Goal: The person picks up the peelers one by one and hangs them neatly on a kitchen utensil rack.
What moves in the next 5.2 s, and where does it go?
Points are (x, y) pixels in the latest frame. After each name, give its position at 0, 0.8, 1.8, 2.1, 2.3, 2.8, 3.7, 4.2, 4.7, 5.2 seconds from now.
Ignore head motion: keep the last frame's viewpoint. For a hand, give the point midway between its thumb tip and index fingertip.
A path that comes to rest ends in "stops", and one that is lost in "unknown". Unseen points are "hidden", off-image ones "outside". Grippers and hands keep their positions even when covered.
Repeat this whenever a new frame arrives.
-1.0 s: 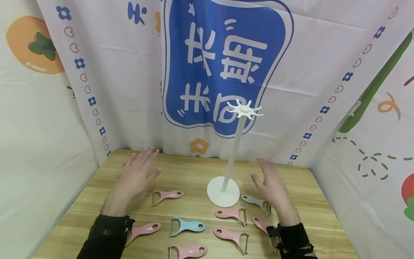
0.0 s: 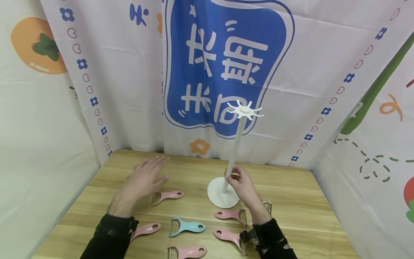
pink peeler: (168, 195) (168, 195) (170, 195) (171, 191) (173, 184) (178, 170) (186, 144) (192, 140) (201, 133) (212, 129)
left hand: (162, 168) (169, 184) (166, 195) (167, 191) (170, 185) (173, 171) (182, 147) (187, 141) (196, 135) (207, 131)

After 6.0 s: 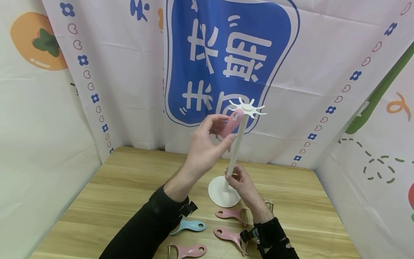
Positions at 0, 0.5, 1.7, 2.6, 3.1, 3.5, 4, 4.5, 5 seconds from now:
pink peeler: (230, 125) (235, 127) (238, 131) stops
light blue peeler: (188, 225) (188, 225) (188, 225) (188, 225) (188, 225) (188, 225) (191, 225) (192, 223) (195, 214)
left hand: (225, 127) (229, 128) (219, 142) (211, 177) (204, 199) (195, 215) (187, 226) (187, 223) (189, 215)

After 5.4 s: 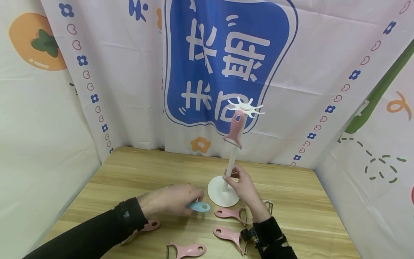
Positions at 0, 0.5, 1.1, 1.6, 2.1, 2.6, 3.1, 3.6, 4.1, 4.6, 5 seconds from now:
light blue peeler: (195, 206) (196, 194) (194, 178) (193, 166) (194, 151) (196, 139) (200, 125) (205, 119) (211, 121) (214, 123) (216, 124)
white utensil rack: (233, 154) (233, 154) (232, 155) (225, 156) stops
left hand: (190, 208) (192, 194) (192, 179) (190, 167) (190, 153) (193, 140) (195, 127) (201, 122) (206, 123) (209, 124) (211, 125)
right hand: (219, 174) (219, 174) (218, 175) (212, 178) stops

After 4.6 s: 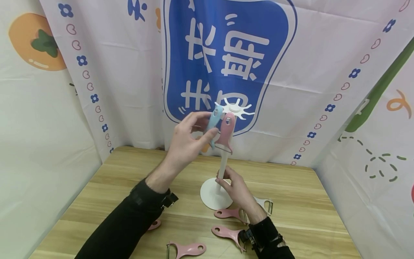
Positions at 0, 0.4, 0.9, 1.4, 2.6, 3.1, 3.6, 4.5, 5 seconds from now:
left hand: (208, 123) (210, 125) (211, 125) (210, 126) (198, 139) (196, 157) (196, 183) (197, 232) (190, 249)

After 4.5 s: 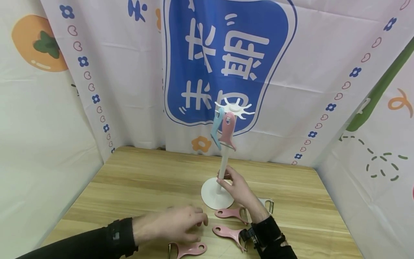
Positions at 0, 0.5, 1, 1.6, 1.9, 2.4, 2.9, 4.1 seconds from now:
pink peeler: (188, 250) (193, 250) (192, 246) (193, 226) (191, 215) (188, 196) (185, 176) (185, 143)
left hand: (198, 232) (191, 248) (187, 245) (192, 226) (191, 214) (189, 195) (183, 175) (182, 142)

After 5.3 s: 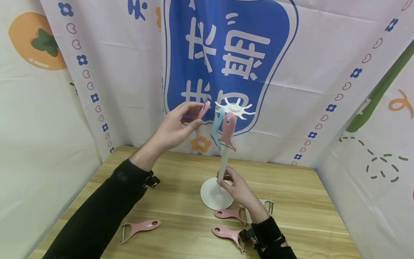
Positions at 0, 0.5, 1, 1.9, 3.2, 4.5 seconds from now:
pink peeler: (201, 117) (204, 111) (209, 112) (212, 119) (212, 123) (212, 123)
left hand: (197, 115) (202, 108) (206, 110) (209, 115) (194, 120) (174, 163)

